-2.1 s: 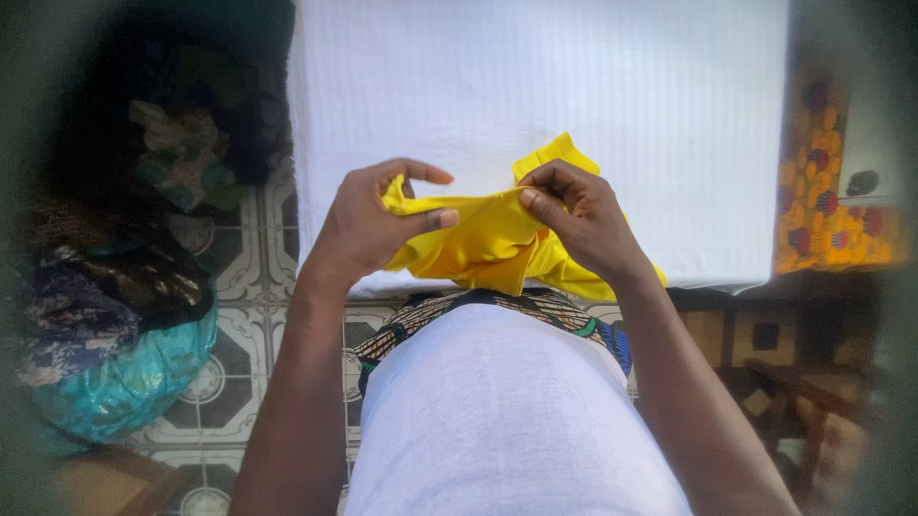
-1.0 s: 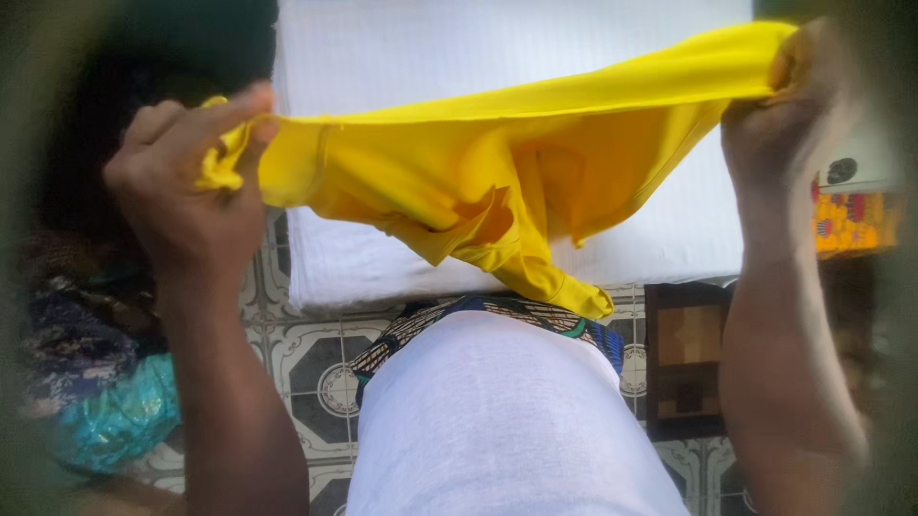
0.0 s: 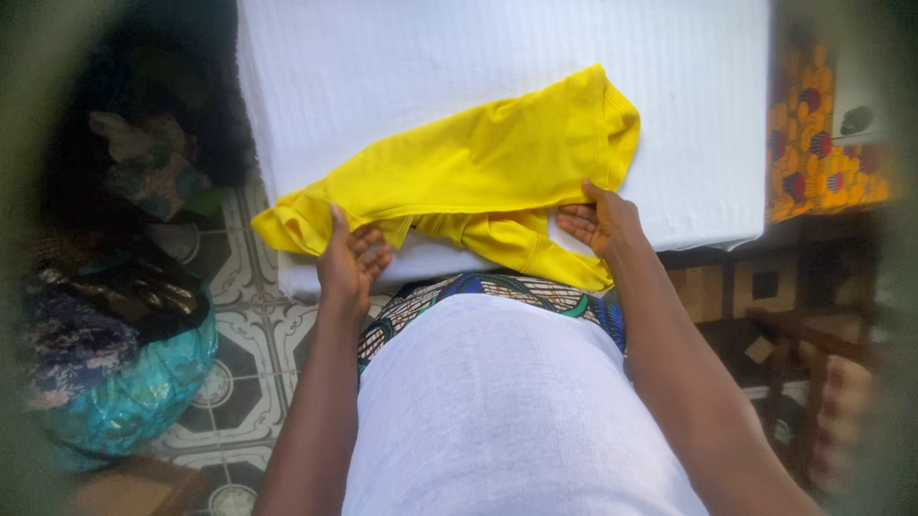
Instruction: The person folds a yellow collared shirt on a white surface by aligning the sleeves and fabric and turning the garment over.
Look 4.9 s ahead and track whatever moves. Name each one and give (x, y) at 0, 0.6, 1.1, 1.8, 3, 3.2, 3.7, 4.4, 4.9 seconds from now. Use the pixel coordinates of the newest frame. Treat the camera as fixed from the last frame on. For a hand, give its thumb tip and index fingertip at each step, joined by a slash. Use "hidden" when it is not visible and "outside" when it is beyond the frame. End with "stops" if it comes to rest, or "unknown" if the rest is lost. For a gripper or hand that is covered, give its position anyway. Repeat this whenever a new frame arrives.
yellow collared shirt: (480, 179) (477, 179) (475, 176) (477, 173) (474, 216) (472, 215) (457, 217) (453, 217) (465, 212)
left hand: (340, 217)/(365, 227) (308, 209)/(316, 201) (304, 205)/(314, 196) (296, 191)/(297, 192) (312, 174)/(328, 179) (369, 212)/(356, 203) (289, 157)/(315, 159) (353, 167)/(366, 172) (408, 178)/(391, 200)
right hand: (590, 180)/(580, 195) (603, 203)/(620, 168) (592, 201)/(595, 194) (632, 195)/(646, 183) (648, 143)/(648, 133) (635, 147)/(625, 136) (580, 160)/(572, 161) (529, 179)/(523, 177) (509, 181)/(502, 180)

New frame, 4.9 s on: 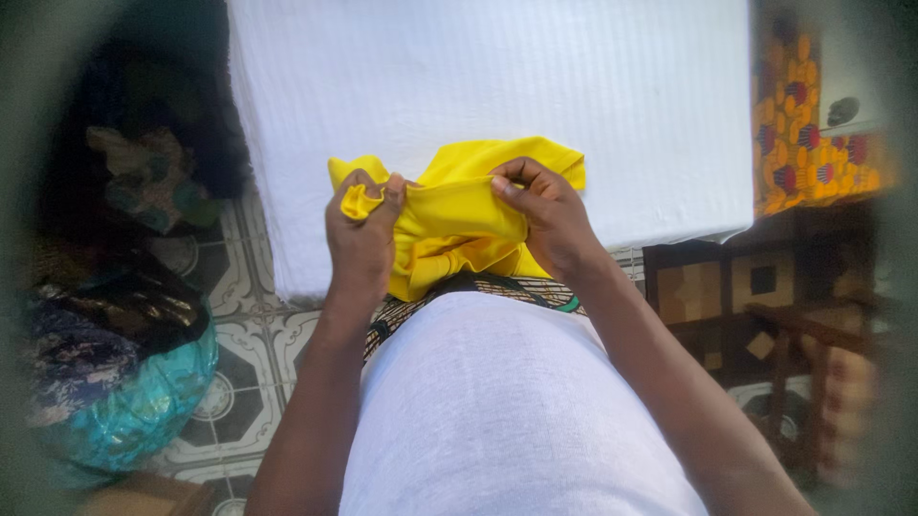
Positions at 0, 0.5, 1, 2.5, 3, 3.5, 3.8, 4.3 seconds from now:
yellow collared shirt: (456, 215) (468, 216) (477, 211) (485, 224) (476, 223) (465, 220) stops
left hand: (399, 183)/(383, 205) (461, 204)/(452, 201) (450, 197)/(440, 195) (468, 199)/(467, 197) (439, 237)/(428, 207) (390, 178)/(395, 171) (354, 151)/(376, 193) (368, 144)/(373, 196)
right hand: (499, 183)/(492, 182) (482, 194)/(480, 191) (536, 154)/(531, 156) (538, 183)/(554, 137) (491, 190)/(490, 195) (505, 200)/(503, 197) (522, 195)/(509, 191) (530, 188)/(521, 187)

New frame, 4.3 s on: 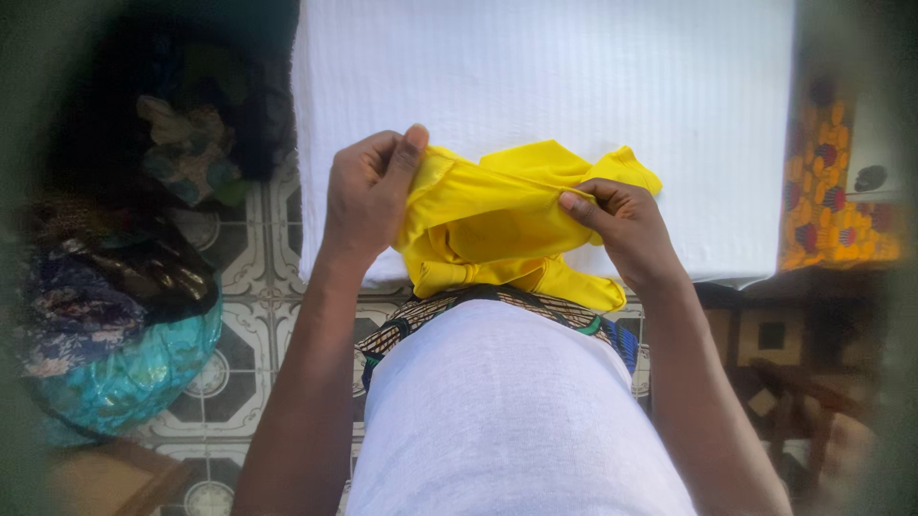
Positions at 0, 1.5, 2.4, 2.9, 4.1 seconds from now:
yellow collared shirt: (502, 222) (498, 220) (508, 214) (508, 215) (492, 199)
left hand: (424, 135)/(417, 187) (481, 151)/(490, 178) (414, 134)/(431, 176) (465, 212)/(432, 184) (352, 145)/(391, 124)
right hand: (567, 199)/(556, 197) (544, 189)/(522, 194) (535, 214)/(534, 203) (528, 205)/(528, 190) (459, 288)/(443, 252)

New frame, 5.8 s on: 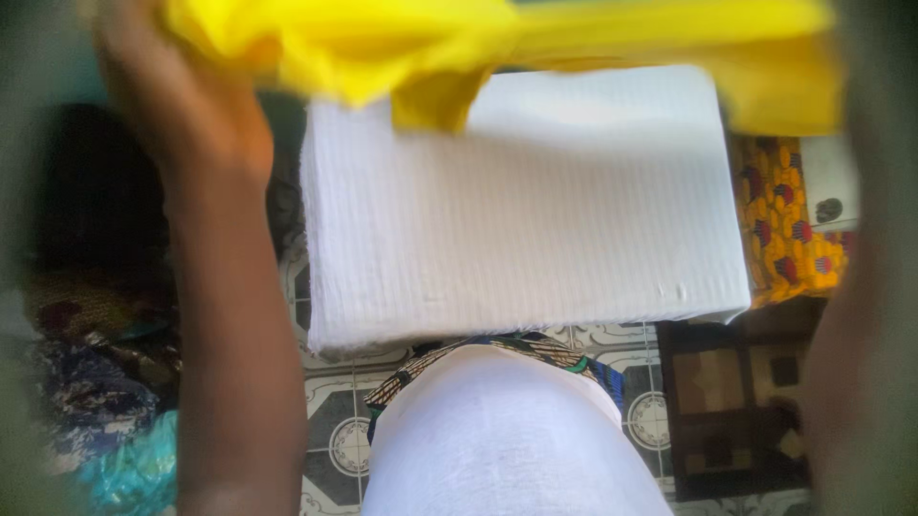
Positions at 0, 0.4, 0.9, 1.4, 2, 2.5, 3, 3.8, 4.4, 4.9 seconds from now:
yellow collared shirt: (473, 40) (497, 176) (493, 184) (464, 178) (448, 164) (510, 2) (530, 194) (513, 216) (513, 225) (541, 114)
left hand: (186, 21)/outside (314, 286)/(322, 288) (317, 291)/(334, 285) (426, 270)/(434, 263) (421, 269)/(423, 278) (281, 26)/outside (410, 275)/(386, 256) (386, 234)/(390, 240) (368, 240)/(377, 250) (322, 71)/(345, 62)
right hand: (776, 65)/(791, 48) (594, 304)/(595, 293) (571, 307)/(581, 294) (492, 262)/(487, 257) (534, 151)/(553, 151) outside (660, 273)/(650, 286) (629, 229)/(625, 235) (641, 219)/(632, 223) (764, 56)/(748, 64)

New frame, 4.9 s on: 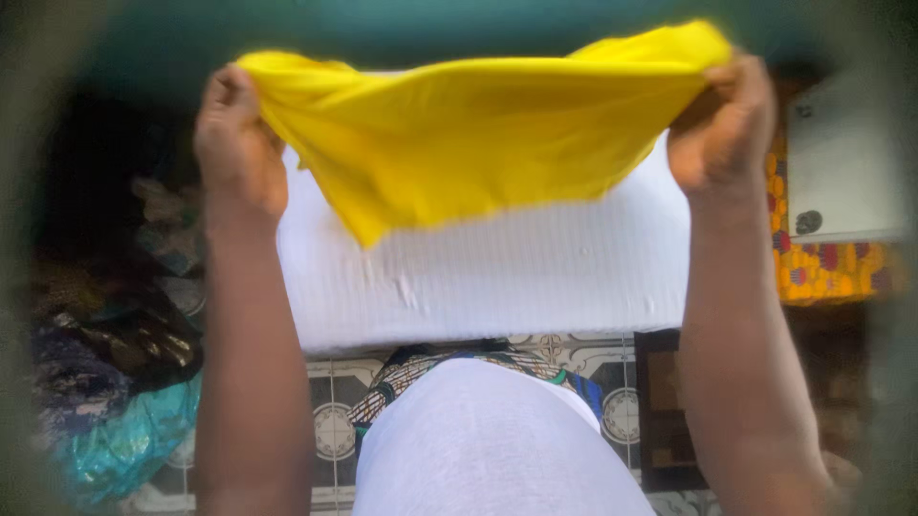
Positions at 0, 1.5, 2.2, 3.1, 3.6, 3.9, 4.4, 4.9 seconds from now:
yellow collared shirt: (480, 129) (475, 186) (483, 179) (465, 191) (452, 190) (444, 191) (451, 192) (455, 190)
left hand: (241, 80)/(272, 71) (457, 232)/(453, 240) (445, 239)/(403, 211) (412, 226)/(405, 226) (355, 177)/(416, 168) (371, 188)/(441, 195) (384, 195)/(432, 202) (379, 198)/(428, 203)
right hand: (716, 73)/(700, 81) (482, 149)/(492, 119) (509, 259)/(520, 256) (501, 282)/(473, 249) (427, 305)/(420, 283) (462, 232)/(472, 210) (466, 232)/(471, 218) (473, 233)/(473, 219)

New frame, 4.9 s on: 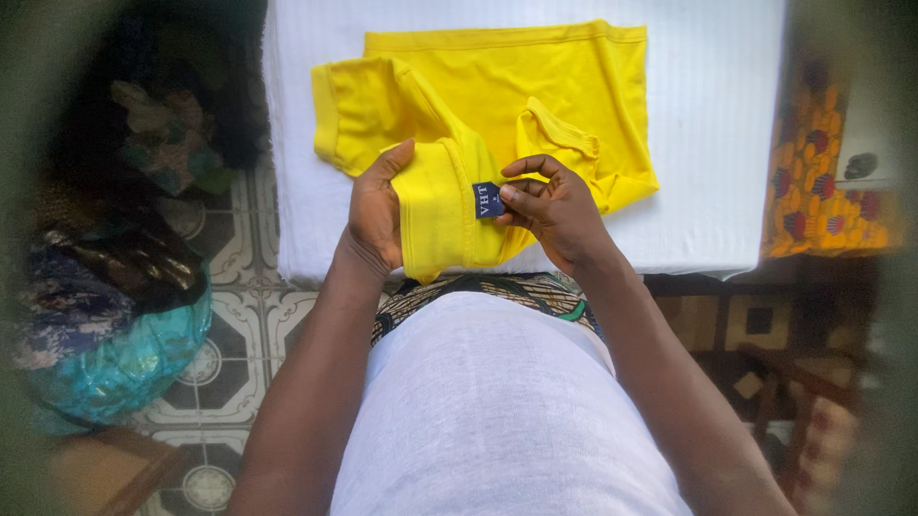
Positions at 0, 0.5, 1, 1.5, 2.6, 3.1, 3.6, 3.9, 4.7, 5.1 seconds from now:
yellow collared shirt: (491, 136) (490, 133) (492, 131) (494, 129) (507, 142) (508, 138) outside (517, 120) (520, 60) (513, 43)
left hand: (403, 142)/(458, 150) (347, 135)/(452, 128) (351, 129)/(461, 129) (348, 128)/(459, 125) (503, 213)/(470, 192) (451, 129)/(432, 125) outside (433, 220)/(438, 201) (433, 147)/(428, 116) (479, 181)/(450, 103)
right hand: (508, 189)/(508, 172) (532, 186)/(532, 176) (523, 196)/(510, 169) (526, 194)/(509, 153) (566, 196)/(570, 186) (532, 157)/(544, 128) (719, 32)/outside (547, 234)/(544, 211) (515, 118)/(566, 75) (489, 163)/(485, 119)

